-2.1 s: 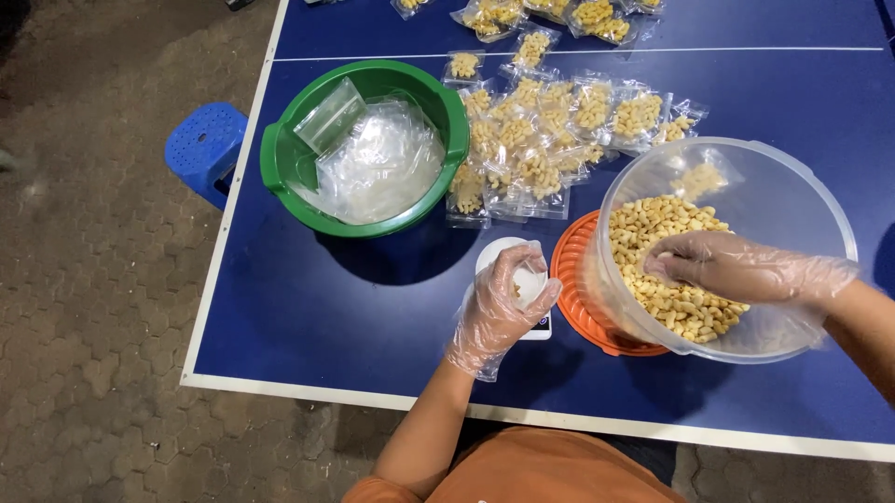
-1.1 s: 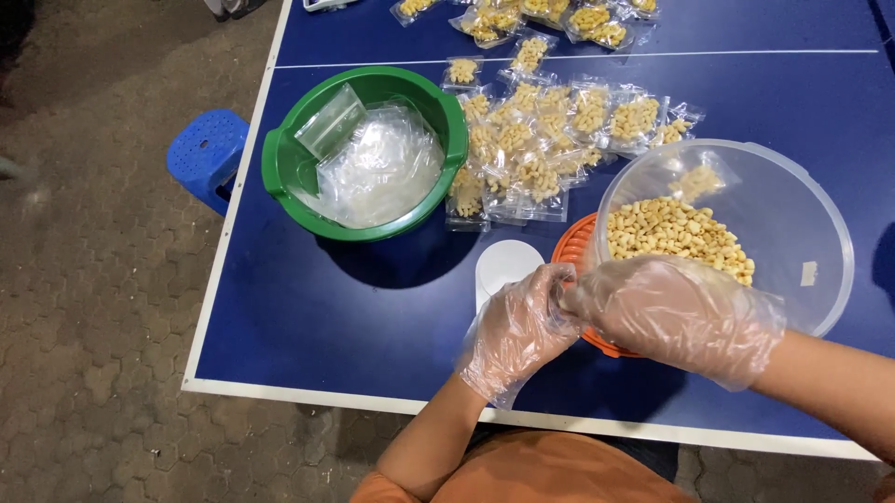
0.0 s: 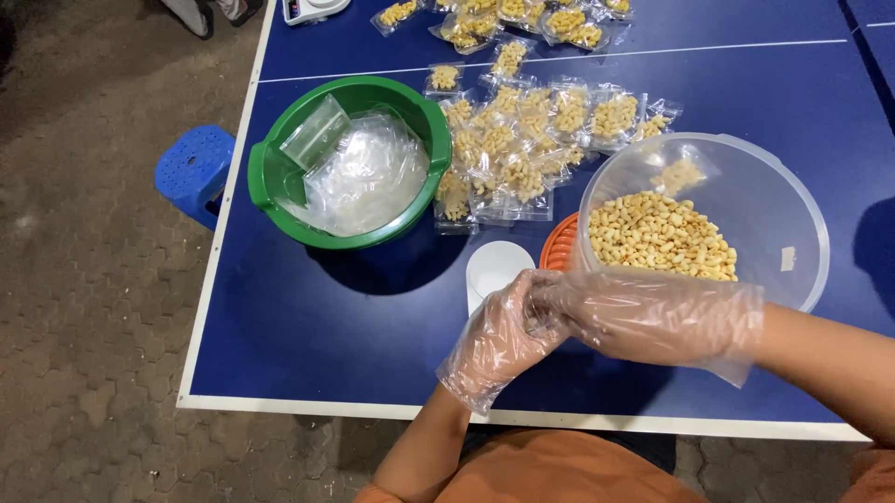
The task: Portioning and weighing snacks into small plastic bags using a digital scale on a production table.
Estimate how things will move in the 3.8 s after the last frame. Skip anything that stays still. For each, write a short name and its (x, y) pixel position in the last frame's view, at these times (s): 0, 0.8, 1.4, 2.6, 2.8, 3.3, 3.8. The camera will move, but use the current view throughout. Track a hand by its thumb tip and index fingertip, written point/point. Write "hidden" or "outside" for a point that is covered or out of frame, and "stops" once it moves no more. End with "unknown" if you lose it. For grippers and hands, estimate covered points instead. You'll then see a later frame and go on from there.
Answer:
small clear plastic snack bag: (538, 310) (486, 297) (478, 291) (548, 298) (548, 303) (525, 293) (517, 298)
left hand: (569, 316)/(557, 278) (516, 298)/(498, 289) (508, 292)/(488, 276) (587, 294)/(562, 267) (575, 296)/(558, 276) (557, 293)/(539, 267) (560, 304)/(539, 274)
right hand: (579, 296)/(574, 309) (604, 215)/(639, 248) (633, 287)/(629, 293) (569, 305)/(552, 294) (550, 305)/(545, 296) (536, 306)/(556, 305) (525, 297)/(469, 248)

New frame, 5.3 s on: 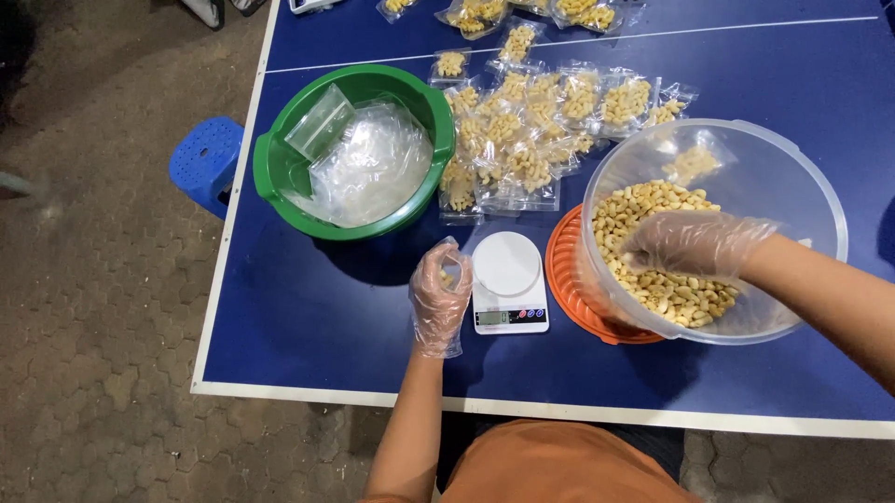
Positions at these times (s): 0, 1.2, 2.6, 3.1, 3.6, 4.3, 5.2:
small clear plastic snack bag: (450, 275) (538, 268) (467, 272) (498, 255) (503, 259) (503, 259) (507, 266)
left hand: (462, 258)/(452, 250) (565, 271)/(553, 241) (437, 243)/(413, 227) (466, 261)/(451, 241) (440, 272)/(441, 256) (454, 276)/(452, 258) (535, 270)/(512, 214)
right hand: (644, 256)/(661, 257) (599, 271)/(601, 283) (588, 332)/(574, 315) (520, 291)/(539, 256) (547, 278)/(558, 249) (543, 280)/(555, 252) (531, 276)/(518, 268)

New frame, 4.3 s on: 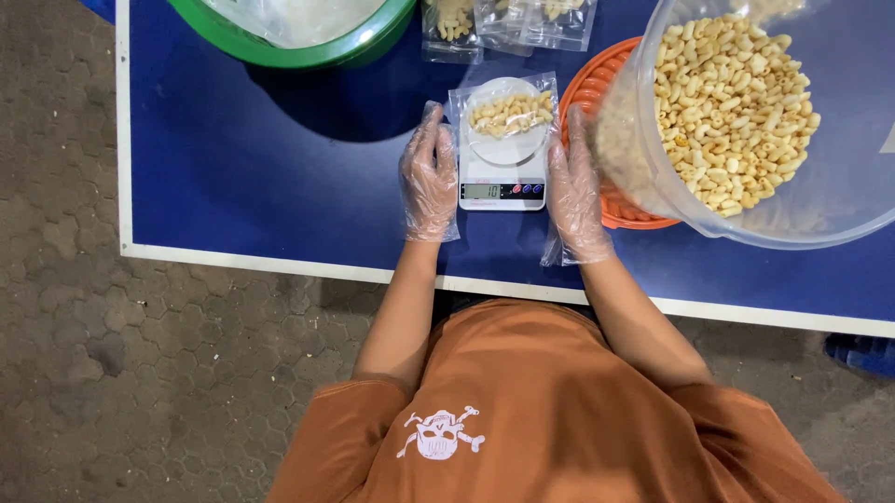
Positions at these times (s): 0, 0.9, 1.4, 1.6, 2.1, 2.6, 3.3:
small clear plastic snack bag: (508, 113) (520, 121) outside outside outside outside (514, 108)
left hand: (442, 131)/(440, 106) (563, 129)/(543, 36) outside outside outside outside (454, 98)/(445, 64)
right hand: (555, 145)/(573, 109) (550, 138)/(532, 126) (447, 278)/(439, 283) (448, 278)/(440, 282) (449, 269)/(438, 272) (763, 345)/(674, 328) (537, 121)/(572, 76)

